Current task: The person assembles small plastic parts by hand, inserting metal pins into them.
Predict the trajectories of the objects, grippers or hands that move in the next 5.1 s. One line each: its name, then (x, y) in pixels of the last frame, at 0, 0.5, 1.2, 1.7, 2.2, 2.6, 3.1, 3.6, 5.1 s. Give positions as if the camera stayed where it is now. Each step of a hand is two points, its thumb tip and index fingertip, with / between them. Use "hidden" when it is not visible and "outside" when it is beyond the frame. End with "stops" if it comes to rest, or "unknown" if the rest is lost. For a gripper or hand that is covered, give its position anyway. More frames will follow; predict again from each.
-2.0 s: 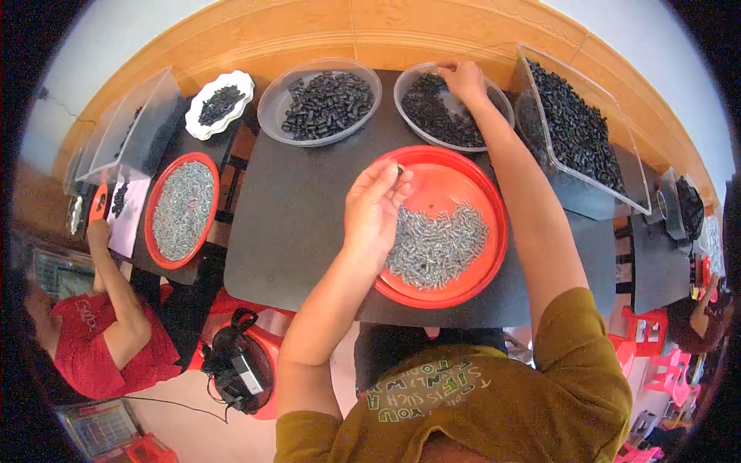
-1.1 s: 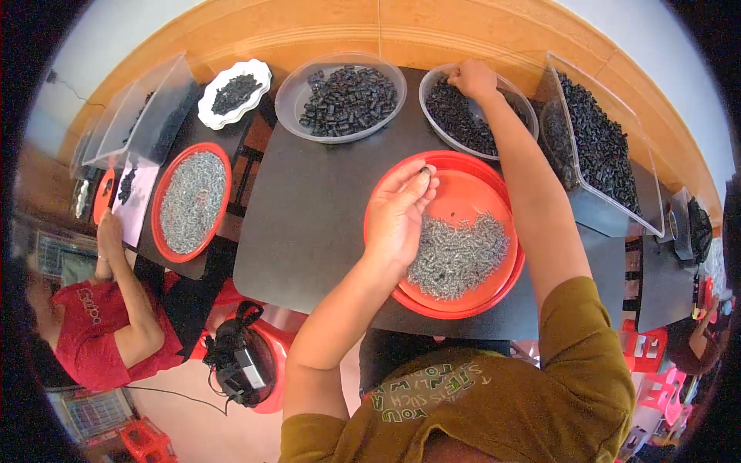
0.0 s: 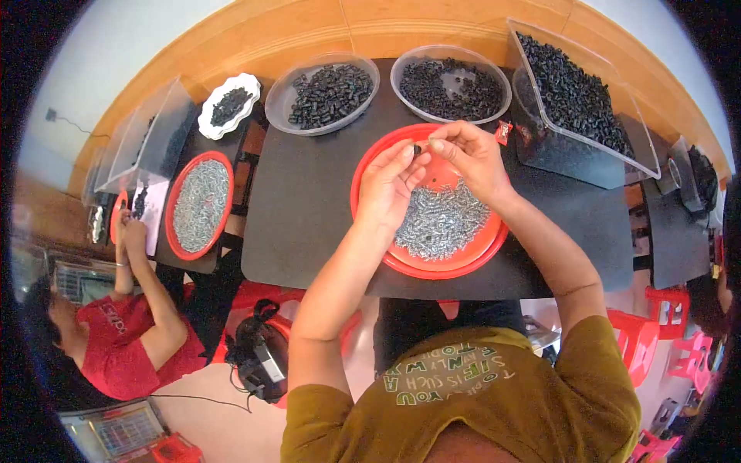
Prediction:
small black plastic housing: (417, 150) (429, 158) (418, 151) (418, 149) (394, 145) (393, 145) (397, 145) (398, 145) (409, 149)
left hand: (406, 152)/(410, 143) (429, 166)/(424, 151) (413, 156)/(413, 142) (408, 150)/(414, 141) (387, 147)/(388, 135) (388, 147)/(390, 134) (390, 147)/(392, 137) (388, 145)/(391, 136) (396, 149)/(402, 143)
right hand: (439, 143)/(434, 140) (435, 140)/(433, 139) (438, 159)/(434, 149) (425, 155)/(427, 151) (449, 102)/(447, 96) (438, 104)/(438, 101) (435, 107)/(434, 104) (446, 78)/(444, 86) (415, 150)/(406, 155)

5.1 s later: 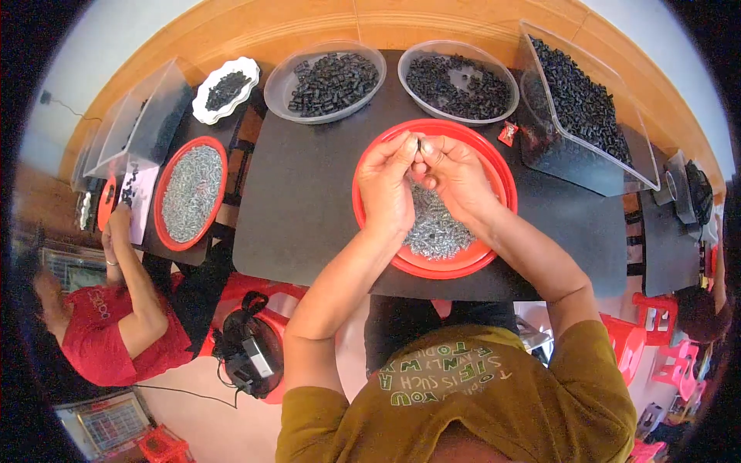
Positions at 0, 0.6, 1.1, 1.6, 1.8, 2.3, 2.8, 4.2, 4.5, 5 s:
small black plastic housing: (419, 144) (399, 135) hidden hidden hidden hidden hidden hidden hidden hidden
small black plastic housing: hidden hidden hidden hidden hidden hidden (389, 127) (390, 134) (410, 141) (423, 146)
left hand: (406, 142)/(413, 136) (390, 138)/(387, 134) (393, 140)/(389, 133) (396, 141)/(394, 135) (399, 139)/(399, 132) (394, 135)/(403, 128) (383, 130)/(381, 125) (379, 133)/(381, 127) (399, 140)/(402, 134) (411, 147)/(415, 143)
right hand: (425, 145)/(416, 149) (404, 144)/(399, 130) (370, 68)/(376, 59) (440, 73)/(438, 67) (434, 74)/(437, 70) (421, 148)/(417, 139) (428, 167)/(425, 160) (432, 178)/(431, 170) (447, 147)/(442, 147) (429, 157)/(430, 151)

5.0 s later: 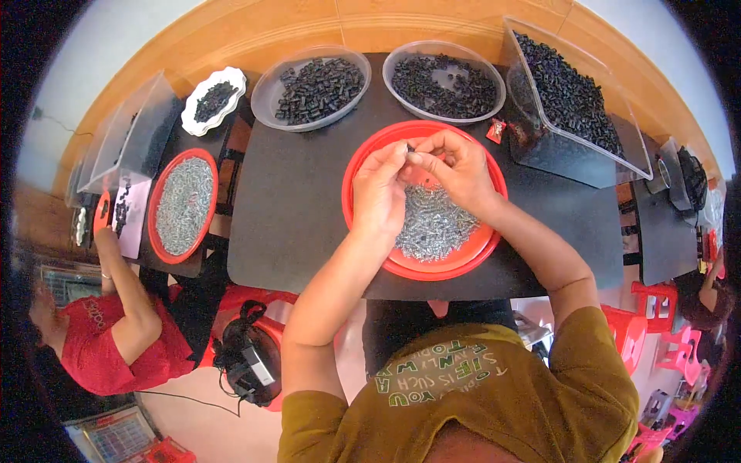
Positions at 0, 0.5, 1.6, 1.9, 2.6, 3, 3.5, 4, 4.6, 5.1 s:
left hand: (397, 150)/(402, 146) (394, 154)/(397, 148) (392, 148)/(395, 138) (390, 146)/(394, 139) (392, 145)/(399, 138) (399, 150)/(400, 143) (400, 148)/(399, 144) (356, 139)/(364, 137) (370, 141)/(376, 141) (385, 141)/(387, 138)
right hand: (416, 158)/(417, 152) (434, 96)/(437, 99) (435, 112)/(429, 106) (423, 146)/(415, 138) (419, 158)/(415, 149) (416, 157)/(416, 153) (415, 158)/(408, 136) (336, 97)/(337, 81) (460, 82)/(460, 84) (425, 96)/(425, 93)

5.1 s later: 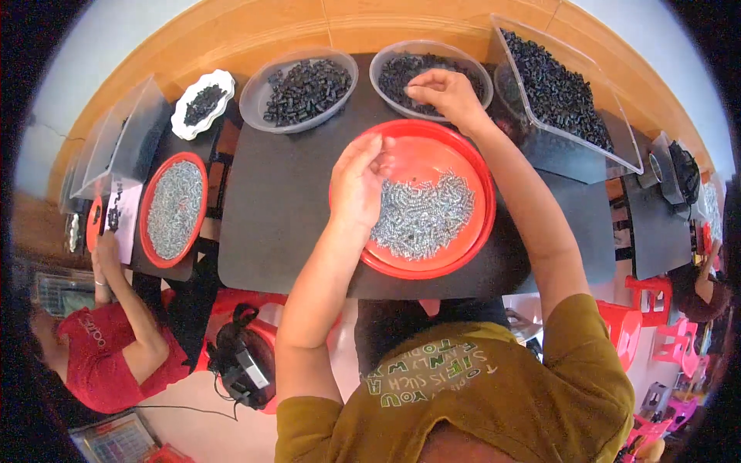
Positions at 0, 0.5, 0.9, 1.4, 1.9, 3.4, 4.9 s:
small black plastic housing: hidden (389, 140) (389, 141) (406, 147) (417, 155) (371, 135) (365, 136)
small silver metal pin: hidden hidden hidden (429, 135) (422, 150) hidden hidden
left hand: (372, 140)/(374, 137) (380, 142)/(382, 132) (380, 142)/(383, 131) (401, 150)/(404, 136) (408, 155)/(408, 147) (362, 138)/(364, 129) (356, 137)/(359, 131)
right hand: (412, 94)/(413, 91) (406, 134)/(399, 131) (436, 179)/(435, 172) (435, 140)/(431, 139) (430, 150)/(425, 148) (430, 185)/(429, 179) (410, 118)/(401, 114)

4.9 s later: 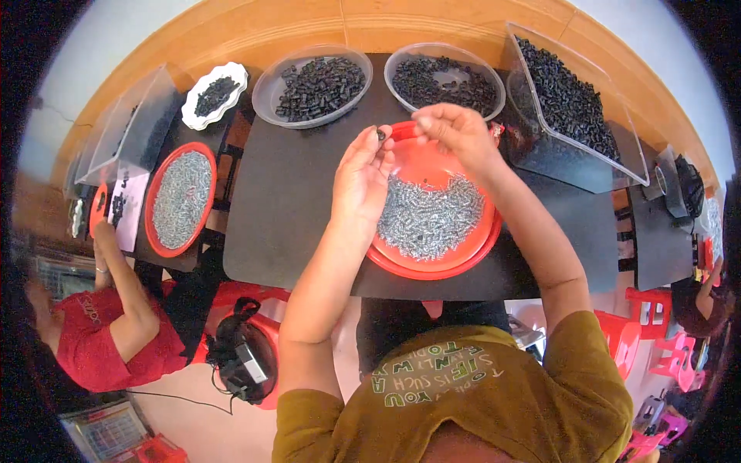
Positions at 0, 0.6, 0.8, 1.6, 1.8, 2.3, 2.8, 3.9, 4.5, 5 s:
small black plastic housing: (380, 135) (393, 136) (394, 137) (396, 140) (393, 139) hidden hidden hidden hidden hidden
left hand: (371, 136)/(374, 130) (381, 139)/(388, 131) (382, 140)/(389, 132) (388, 143)/(390, 134) (382, 139)/(384, 130) (350, 132)/(349, 123) (382, 140)/(385, 132) (404, 141)/(407, 133) (431, 159)/(433, 150) (416, 148)/(417, 158)
right hand: (426, 120)/(416, 116) (413, 140)/(401, 135) (411, 140)/(400, 138) (402, 141)/(401, 142) (401, 137)/(394, 133) (343, 67)/(341, 72) (451, 96)/(454, 94) (437, 187)/(436, 179) (442, 161)/(433, 161) (432, 161)/(429, 147)

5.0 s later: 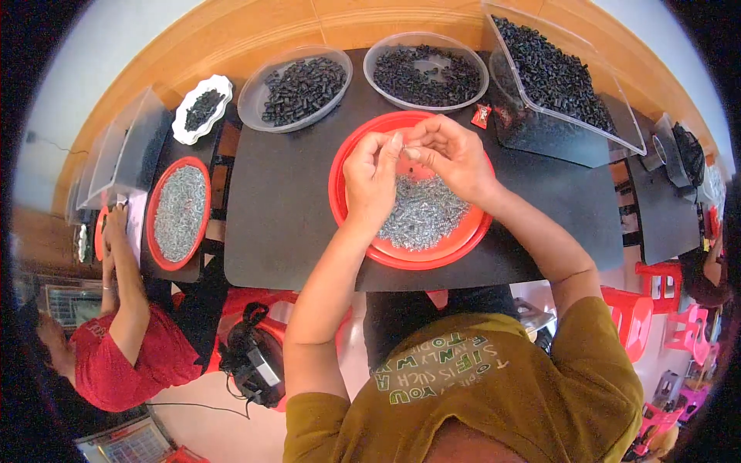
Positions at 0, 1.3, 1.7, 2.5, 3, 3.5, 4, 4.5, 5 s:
small black plastic housing: hidden (412, 147) (398, 140) (381, 139) (377, 135) (378, 133) (382, 134) stops
small black plastic plunger: hidden hidden hidden hidden (399, 127) (387, 134) (390, 135) (389, 138) hidden
left hand: (397, 138)/(400, 148) (399, 143)/(407, 141) (389, 140)/(399, 132) (373, 140)/(379, 128) (364, 135)/(370, 129) (365, 133)/(371, 124) (370, 137)/(373, 125) (371, 136)/(375, 126) (372, 141)/(372, 131)
right hand: (414, 149)/(410, 136) (419, 154)/(420, 148) (407, 146)/(409, 139) (421, 85)/(427, 87) (406, 124)/(401, 127) (397, 132)/(390, 129) (397, 135)/(394, 133) (396, 137)/(393, 136) (390, 136)/(389, 138)

